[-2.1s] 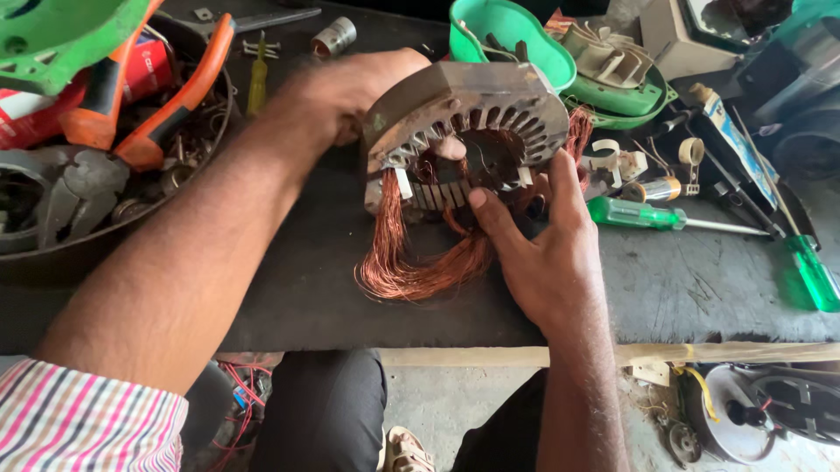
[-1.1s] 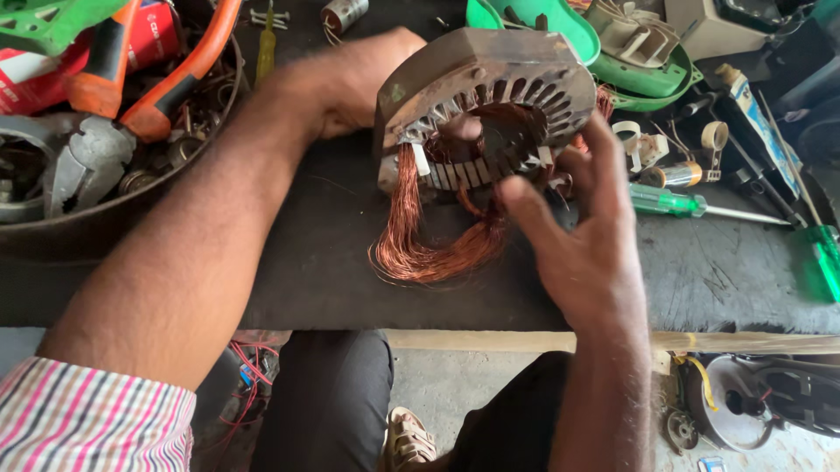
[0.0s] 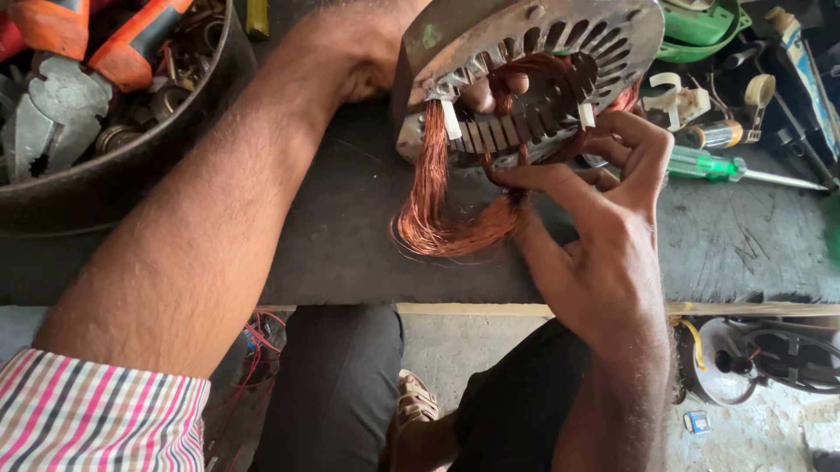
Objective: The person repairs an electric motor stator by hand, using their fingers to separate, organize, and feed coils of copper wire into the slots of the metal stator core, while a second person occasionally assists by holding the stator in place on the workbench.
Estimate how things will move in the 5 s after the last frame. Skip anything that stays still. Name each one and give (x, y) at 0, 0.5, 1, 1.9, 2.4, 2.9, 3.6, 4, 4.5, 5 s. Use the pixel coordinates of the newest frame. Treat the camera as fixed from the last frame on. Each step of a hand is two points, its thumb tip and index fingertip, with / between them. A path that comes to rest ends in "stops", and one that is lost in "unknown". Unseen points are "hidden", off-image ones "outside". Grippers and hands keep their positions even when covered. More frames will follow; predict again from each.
copper wire coil: (446, 229) (440, 232) (454, 235) (439, 229) (447, 222) (454, 231) (456, 238) (461, 239) (445, 243) (438, 239)
left hand: (473, 41)/(455, 18) (473, 57)/(452, 25) (439, 60)/(413, 26) (453, 84)/(429, 45) (458, 90)/(434, 49) (470, 85)/(450, 42) (471, 93)/(449, 47) (458, 93)/(438, 48) (462, 97)/(445, 45) (475, 105)/(462, 47)
right hand: (525, 215)/(509, 166) (492, 185)/(507, 153) (512, 216)/(505, 181) (466, 181)/(483, 162) (486, 165)/(510, 156) (569, 159)/(601, 163) (537, 180)/(651, 97) (579, 105)/(601, 76) (525, 142)/(611, 61) (518, 158)/(621, 35)

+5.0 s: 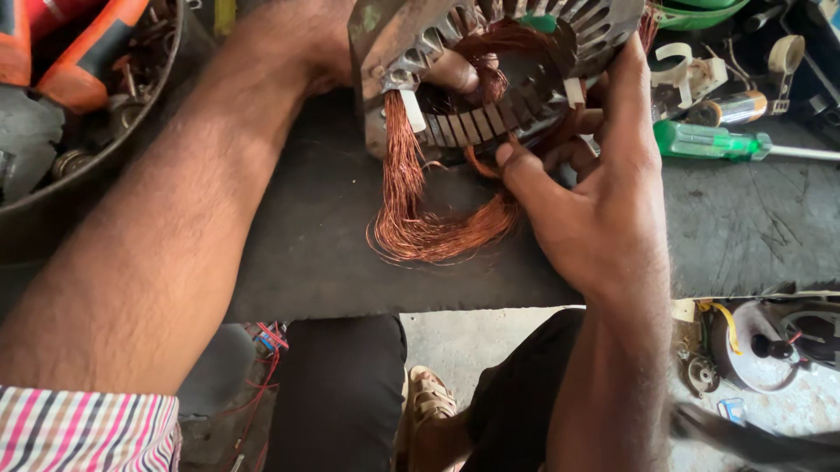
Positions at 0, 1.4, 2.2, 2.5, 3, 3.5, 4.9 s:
slotted metal motor stator: (496, 60) (505, 62) (497, 56) (500, 59) (516, 60) (504, 59) (482, 62)
copper wire coil: (430, 236) (438, 239) (434, 236) (433, 241) (440, 241) (439, 260) (417, 250)
left hand: (459, 92)/(442, 28) (431, 80)/(411, 33) (437, 72)/(421, 33) (436, 66)/(421, 30) (432, 62)/(418, 30) (434, 47)/(423, 20) (416, 34)/(407, 17)
right hand: (506, 147)/(610, 1) (516, 133)/(590, 30) (539, 95)/(580, 17) (550, 140)/(665, 97) (501, 158)/(519, 157) (499, 193)/(501, 180) (504, 153)/(595, 46)

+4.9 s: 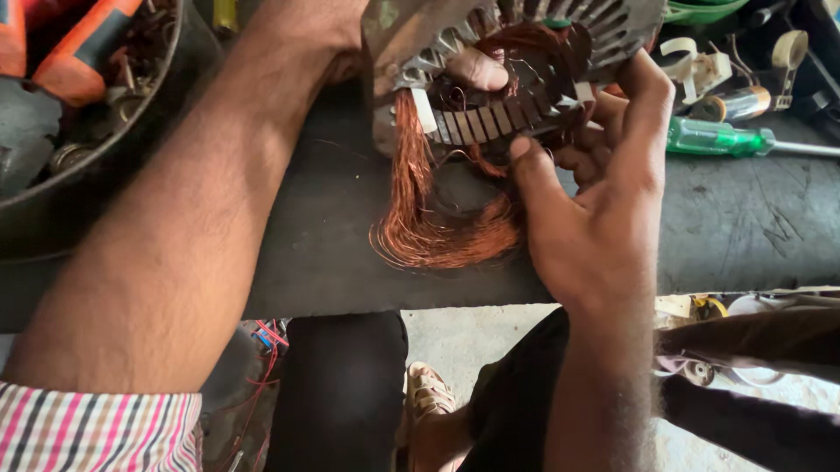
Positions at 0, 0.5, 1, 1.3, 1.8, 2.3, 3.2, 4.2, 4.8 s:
slotted metal motor stator: (507, 55) (523, 48) (520, 54) (534, 60) (534, 60) (534, 60) (520, 65) (504, 52) (505, 54)
copper wire coil: (433, 243) (445, 239) (450, 234) (457, 235) (433, 228) (428, 224) (432, 203) (426, 187) (420, 193)
left hand: (436, 29)/(427, 12) (431, 18)/(422, 6) outside (446, 221)/(357, 109) (455, 189)/(382, 90) (465, 288)/(467, 163) outside (449, 36)/(445, 40) (447, 28)/(447, 31)
right hand: (528, 144)/(622, 39) (540, 166)/(617, 43) (566, 178)/(660, 59) (566, 200)/(619, 164) (445, 277)/(477, 213) (447, 280)/(474, 211) (467, 236)/(513, 152) (456, 231)/(493, 126) (452, 233)/(490, 128)

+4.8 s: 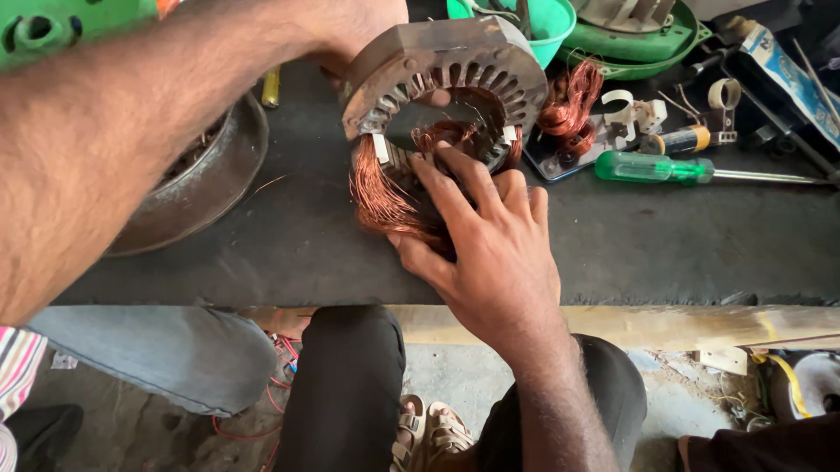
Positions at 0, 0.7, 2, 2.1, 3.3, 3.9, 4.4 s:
slotted metal motor stator: (444, 100) (444, 106) (366, 74) (324, 100) (454, 85) (449, 73) (459, 79)
copper wire coil: (400, 218) (399, 222) (421, 221) stops
left hand: (417, 86)/(422, 88) (441, 91)/(448, 91) (538, 260)/(521, 257) (580, 307)/(562, 302) unknown
right hand: (398, 242)/(422, 156) (399, 247)/(420, 158) (425, 114)/(491, 30) (393, 119)/(437, 56) (509, 135)/(566, 54) (492, 145)/(570, 57) (496, 150)/(576, 56)

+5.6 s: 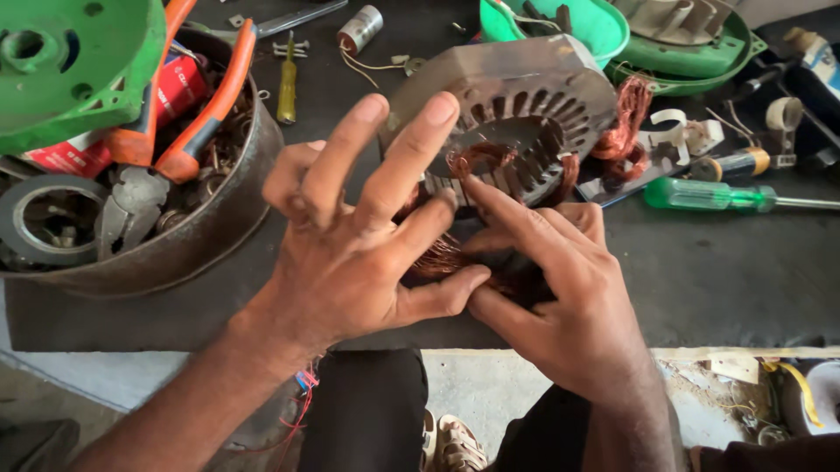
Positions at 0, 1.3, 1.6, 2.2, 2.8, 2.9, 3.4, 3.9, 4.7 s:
slotted metal motor stator: (496, 121) (475, 132) (475, 132) (475, 132) (475, 132) (475, 132) (488, 128) (486, 124) (485, 120)
copper wire coil: (441, 260) (451, 267) (452, 265) (437, 269) (440, 266) (437, 273) (440, 272) (430, 265) (424, 264)
left hand: (482, 271)/(436, 200) (462, 273)/(413, 252) (462, 274)/(414, 247) (445, 265)/(411, 248) (447, 257)/(406, 243) (447, 262)/(412, 237) (375, 52)/(423, 71) (438, 34)/(490, 62) (457, 19)/(491, 42)
right hand: (473, 293)/(484, 175) (450, 292)/(490, 259) (433, 326)/(454, 250) (424, 276)/(441, 245) (419, 281)/(436, 261) (417, 298)/(442, 268) (533, 199)/(629, 114) (515, 199)/(592, 117) (512, 201)/(583, 120)

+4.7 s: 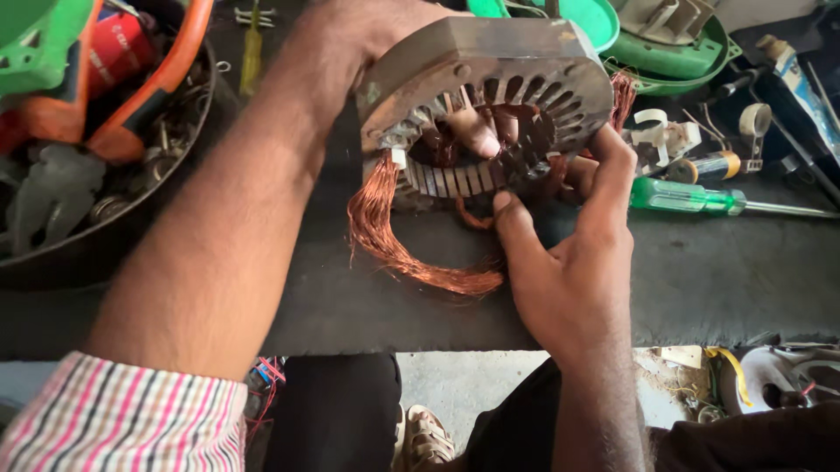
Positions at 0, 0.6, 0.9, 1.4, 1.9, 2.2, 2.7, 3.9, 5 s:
left hand: outside/(491, 21) outside/(481, 18) outside/(478, 17) (441, 4)/(474, 14) (436, 7)/(471, 12) (435, 11)/(468, 12) (435, 5)/(469, 3) (431, 12)/outside (439, 19)/(477, 3)
right hand: (508, 200)/(590, 117) (502, 203)/(593, 122) (504, 205)/(594, 120) (507, 206)/(599, 118) (503, 205)/(596, 120) (507, 206)/(601, 117) (507, 208)/(602, 124) (455, 259)/(454, 216) (456, 250)/(468, 211)

